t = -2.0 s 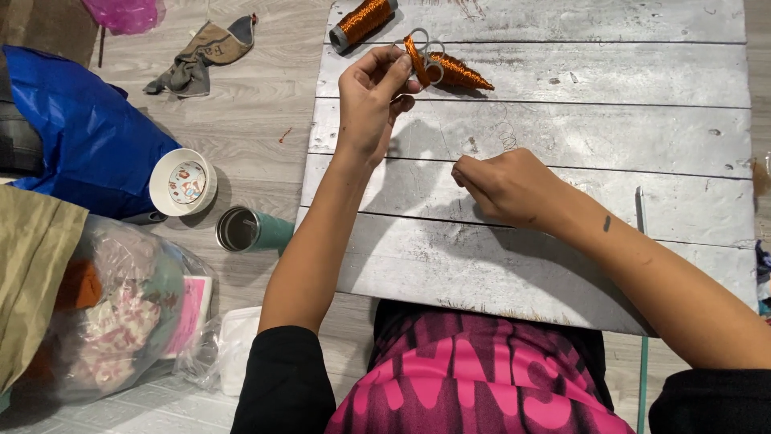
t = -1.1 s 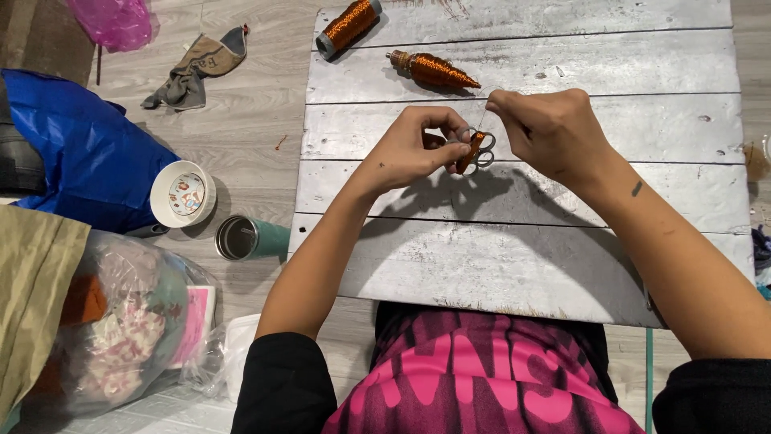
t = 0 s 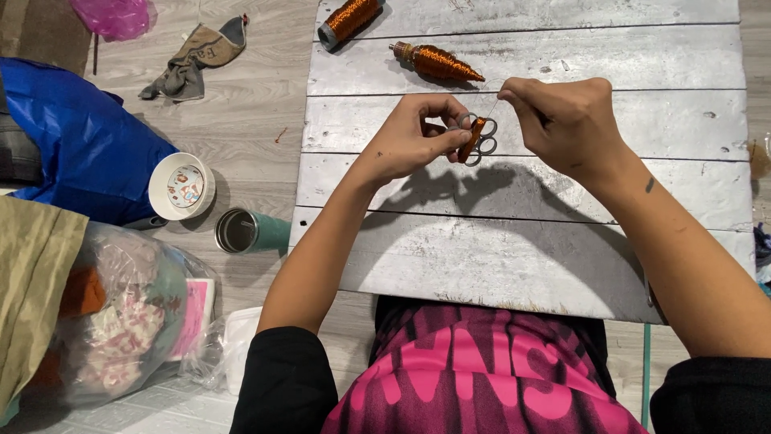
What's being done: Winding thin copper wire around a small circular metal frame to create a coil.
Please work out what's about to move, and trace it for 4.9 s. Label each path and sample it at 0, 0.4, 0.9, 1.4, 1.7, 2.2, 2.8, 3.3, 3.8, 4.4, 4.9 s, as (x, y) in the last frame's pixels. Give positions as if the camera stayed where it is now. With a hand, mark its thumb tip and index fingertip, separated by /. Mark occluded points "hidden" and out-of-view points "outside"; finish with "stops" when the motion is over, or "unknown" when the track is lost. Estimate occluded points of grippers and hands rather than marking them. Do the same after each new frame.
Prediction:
metal ring frame wound with copper wire: (475, 139) (472, 135) (478, 139) (478, 142) (480, 141) (477, 142) (480, 149) (472, 128) (455, 92) (435, 73) (425, 69)
left hand: (469, 139)/(467, 133) (467, 137)/(465, 131) (471, 139)/(470, 134) (471, 143)/(472, 137) (472, 143)/(473, 136) (470, 141)/(468, 136) (474, 152)/(472, 145) (464, 124)/(468, 118) (442, 89)/(443, 82) (423, 76)/(423, 69) (409, 70)/(411, 62)
right hand: (510, 90)/(502, 94) (512, 91)/(503, 97) (513, 87)/(507, 93) (512, 87)/(504, 93) (519, 82)/(506, 88) (522, 83)/(509, 87) (520, 84)/(507, 89) (487, 126)/(492, 125) (477, 141)/(474, 146) (474, 175)/(461, 160) (471, 185)/(466, 167)

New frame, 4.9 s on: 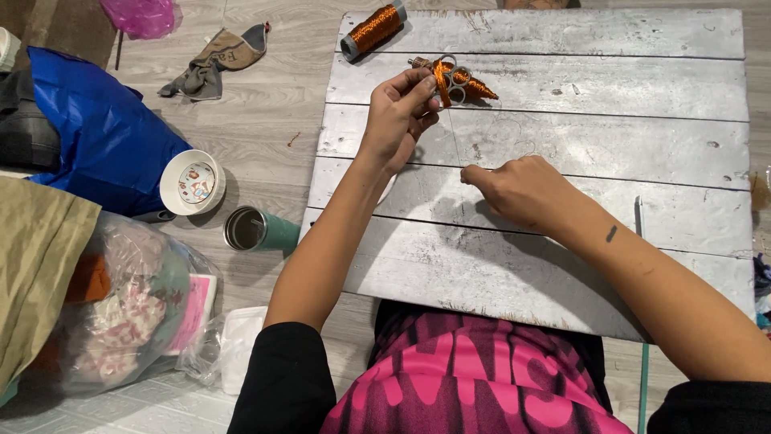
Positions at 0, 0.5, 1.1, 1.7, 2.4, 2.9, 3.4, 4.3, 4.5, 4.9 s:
metal ring frame wound with copper wire: (446, 83) (472, 114) (500, 151) (503, 152) (481, 107) (462, 86) (399, 51) (245, 22) (199, 9) outside
left hand: (430, 84)/(432, 76) (465, 117)/(464, 109) (488, 147)/(496, 142) (493, 150)/(497, 146) (471, 109)/(470, 101) (452, 94)/(451, 86) (388, 60)/(389, 54) (228, 37)/(227, 22) (178, 26)/(179, 6) (160, 10)/(159, 0)
right hand: (482, 197)/(478, 180) (502, 155)/(489, 151) (539, 111)/(520, 117) (523, 118)/(512, 127) (489, 174)/(499, 179) (489, 171)/(494, 176) (481, 160)/(493, 172) (480, 163)/(493, 176) (480, 165)/(494, 176) (483, 165)/(479, 150)

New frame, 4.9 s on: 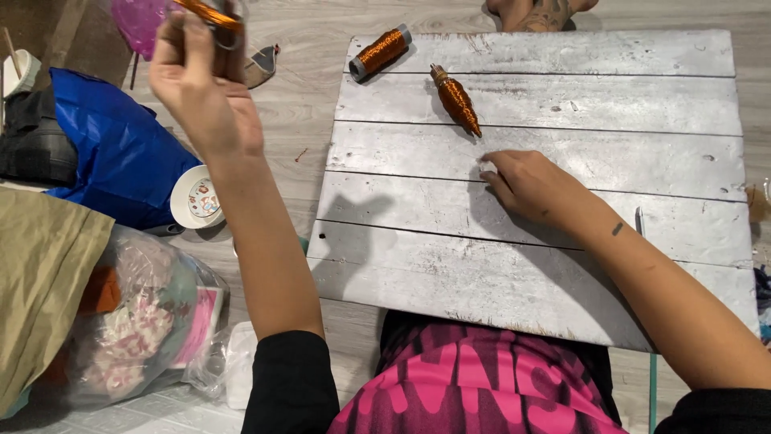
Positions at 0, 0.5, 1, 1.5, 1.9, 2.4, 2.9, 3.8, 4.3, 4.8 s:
metal ring frame wound with copper wire: (213, 17) (350, 24) (352, 5) outside outside outside (422, 44) (488, 116) (490, 138) (514, 174)
left hand: (189, 27)/(188, 18) (339, 34)/(337, 25) outside outside outside outside outside (475, 113)/(474, 105) (478, 135)/(480, 128) (499, 171)/(506, 165)
right hand: (487, 177)/(483, 161) (360, 92)/(356, 90) (396, 96)/(415, 136) (477, 176)/(492, 203) (388, 25)/outside (425, 68)/(446, 115) (479, 128)/(497, 160) (491, 161)/(499, 153) (511, 178)/(499, 175) (549, 132)/(527, 135)

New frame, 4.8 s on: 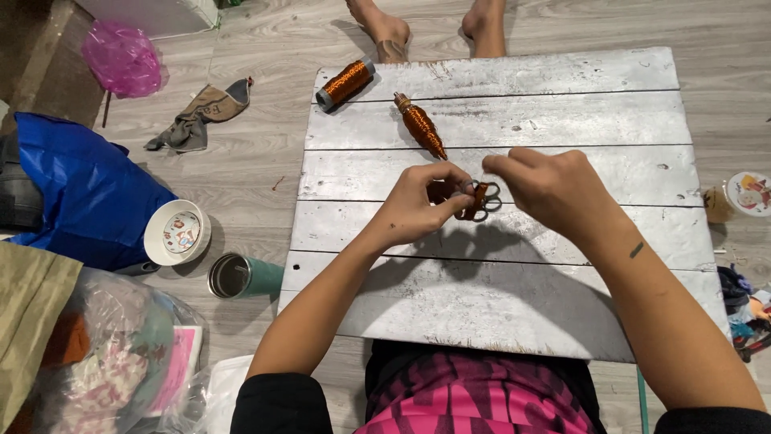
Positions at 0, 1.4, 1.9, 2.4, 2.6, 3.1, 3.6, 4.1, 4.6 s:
metal ring frame wound with copper wire: (479, 200) (475, 203) (451, 166) (480, 204) (472, 195) (414, 132) (429, 170) (422, 151) (446, 184)
tapered bobbin of copper wire: (420, 127) (420, 127) (420, 127) (420, 127) (420, 127) (420, 127) (420, 127) (526, 136) (523, 141)
left hand: (465, 198)/(471, 191) (462, 199)/(468, 193) (442, 162)/(443, 152) (467, 200)/(473, 193) (460, 190)/(464, 180) (402, 134)/(403, 127) (419, 174)/(424, 167) (409, 151)/(414, 141) (431, 183)/(439, 177)
right hand: (508, 159)/(489, 162) (493, 164)/(480, 169) (465, 217)/(459, 223) (498, 156)/(484, 167) (487, 162)/(470, 170) (440, 187)/(438, 190) (468, 145)/(464, 141) (443, 221)/(439, 224) (489, 99)/(482, 110)

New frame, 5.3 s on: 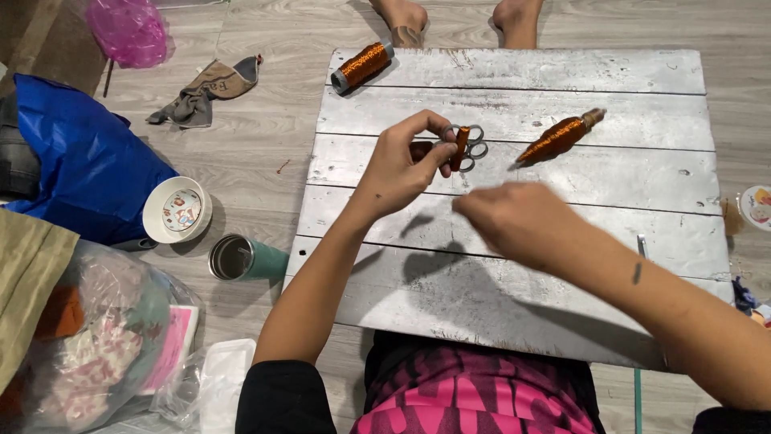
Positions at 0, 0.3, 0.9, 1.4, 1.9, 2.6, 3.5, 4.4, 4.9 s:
metal ring frame wound with copper wire: (464, 147) (469, 160) (475, 164) (442, 113) (431, 109) (473, 167) (469, 151) (485, 162) (468, 136)
tapered bobbin of copper wire: (558, 139) (577, 119) (577, 119) (544, 135) (473, 249) stops
left hand: (448, 145)/(457, 137) (458, 158)/(467, 152) (463, 158)/(470, 152) (429, 111)/(432, 105) (416, 106)/(418, 100) (460, 162)/(468, 156) (458, 146)/(460, 135) (472, 158)/(475, 153) (452, 136)/(455, 132)
right hand: (474, 205)/(468, 209) (499, 126)/(492, 133) (488, 156)/(479, 156) (484, 197)/(490, 203) (511, 215)/(468, 194) (509, 110)/(497, 113) (492, 163)/(476, 163) (500, 123)/(497, 135) (478, 186)/(476, 190)

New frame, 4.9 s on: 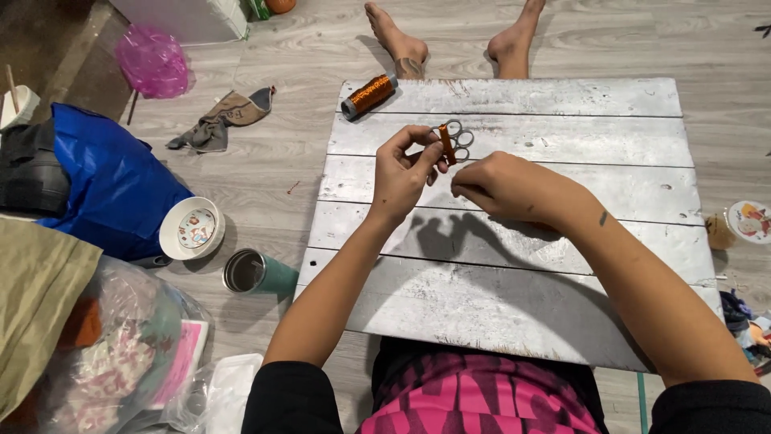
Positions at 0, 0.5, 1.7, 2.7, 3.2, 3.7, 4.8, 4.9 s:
metal ring frame wound with copper wire: (451, 143) (446, 147) (418, 130) (470, 175) (433, 131) (413, 118) (450, 160) (449, 159)
left hand: (436, 144)/(438, 140) (434, 147)/(437, 141) (408, 129)/(408, 127) (455, 172)/(464, 164) (418, 132)/(422, 121) (399, 119)/(402, 112) (441, 160)/(451, 144) (442, 160)/(449, 145)
right hand: (462, 190)/(461, 194) (478, 186)/(492, 193) (476, 208)/(470, 222) (496, 125)/(488, 129) (448, 169)/(448, 181) (459, 184)/(456, 182) (479, 122)/(470, 123) (479, 124)/(469, 125)

